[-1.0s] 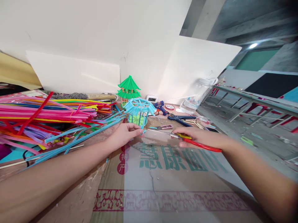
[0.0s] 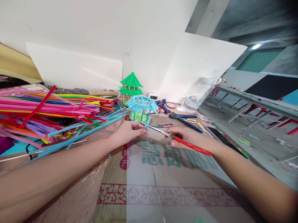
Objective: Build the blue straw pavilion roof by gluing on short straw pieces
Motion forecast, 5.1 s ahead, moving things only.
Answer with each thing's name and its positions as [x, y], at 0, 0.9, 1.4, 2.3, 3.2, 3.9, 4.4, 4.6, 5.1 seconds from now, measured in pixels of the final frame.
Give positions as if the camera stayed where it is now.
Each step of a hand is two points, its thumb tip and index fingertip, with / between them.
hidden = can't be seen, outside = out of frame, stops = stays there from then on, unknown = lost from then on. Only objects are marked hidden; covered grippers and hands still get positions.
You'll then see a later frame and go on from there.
red and yellow handled scissors: [171, 136] [172, 136] [174, 137] [160, 142] [181, 137] stops
left hand: [149, 131]/[146, 134] [148, 131]/[145, 134] [147, 125]/[143, 127] [148, 125]/[143, 127] [148, 127]/[144, 129] stops
right hand: [170, 144]/[165, 139] [168, 145]/[165, 142] [178, 146]/[171, 135] [160, 134]/[157, 135] [149, 125]/[147, 125] [144, 128]/[147, 128] stops

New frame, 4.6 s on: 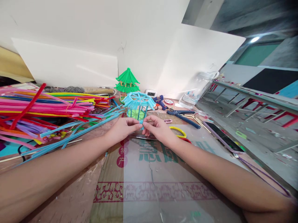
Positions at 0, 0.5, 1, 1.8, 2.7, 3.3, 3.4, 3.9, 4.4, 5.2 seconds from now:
dark blue hot glue gun: [159, 101] [159, 101] [159, 101] [159, 101] [160, 101] [169, 94] [177, 89] [176, 103] [172, 108] [169, 110]
left hand: [143, 126]/[141, 129] [143, 125]/[141, 128] [143, 125]/[142, 128] [130, 114]/[125, 107] [132, 117]/[130, 122] [129, 116]/[131, 115] [129, 116]/[131, 115] stops
right hand: [142, 123]/[144, 124] [141, 124]/[143, 123] [142, 123]/[141, 122] [155, 118]/[153, 121] [166, 105]/[166, 101] [165, 99]/[167, 103] [170, 96]/[171, 102] [169, 108]/[169, 112] [164, 114]/[165, 114] [160, 116]/[161, 115]

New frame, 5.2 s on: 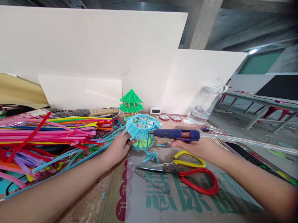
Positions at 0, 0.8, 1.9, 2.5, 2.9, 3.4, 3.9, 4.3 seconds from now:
right hand: [168, 142]/[169, 140] [169, 141]/[172, 139] [170, 140]/[169, 135] [170, 139]/[175, 140] stops

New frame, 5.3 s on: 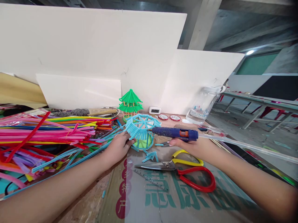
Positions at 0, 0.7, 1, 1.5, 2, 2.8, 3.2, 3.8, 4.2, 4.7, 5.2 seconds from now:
right hand: [168, 140]/[171, 139] [168, 141]/[170, 139] [168, 141]/[169, 138] [170, 140]/[166, 135] [170, 141]/[169, 137] [169, 141]/[169, 139] [170, 141]/[169, 136] [169, 141]/[170, 137] stops

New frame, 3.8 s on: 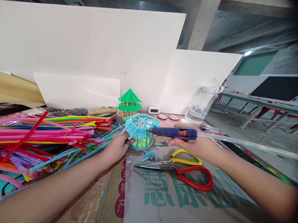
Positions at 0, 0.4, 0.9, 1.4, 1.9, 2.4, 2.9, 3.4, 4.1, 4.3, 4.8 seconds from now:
dark blue hot glue gun: [175, 133] [176, 132] [175, 133] [175, 134] [175, 133] [174, 135] [195, 115] [169, 110] [166, 119] stops
left hand: [133, 139]/[134, 141] [133, 140]/[134, 141] [133, 140]/[134, 141] [133, 140]/[133, 142] [133, 139]/[132, 143] [134, 139]/[133, 142] [133, 139]/[134, 141] [131, 139]/[134, 136] [130, 139]/[134, 134] [130, 139]/[134, 134] [131, 139]/[134, 136]
right hand: [168, 140]/[169, 136] [168, 139]/[170, 137] [168, 140]/[171, 137] [166, 141]/[169, 138] [168, 139]/[170, 136] [167, 141]/[168, 136] [183, 120]/[182, 129] [167, 115]/[168, 117] [174, 130]/[173, 129] [165, 149]/[160, 150] [163, 145]/[161, 146]

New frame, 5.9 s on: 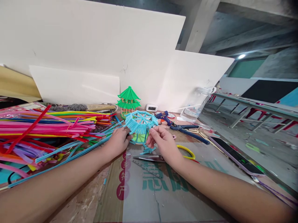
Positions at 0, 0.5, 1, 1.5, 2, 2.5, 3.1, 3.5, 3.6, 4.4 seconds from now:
right hand: [149, 129]/[150, 135] [146, 130]/[148, 136] [146, 129]/[147, 137] [147, 129]/[145, 137] [144, 131]/[143, 138] [148, 135]/[151, 135] [154, 129]/[152, 130] [169, 112]/[167, 119] [169, 111]/[170, 117] [172, 128]/[174, 130]

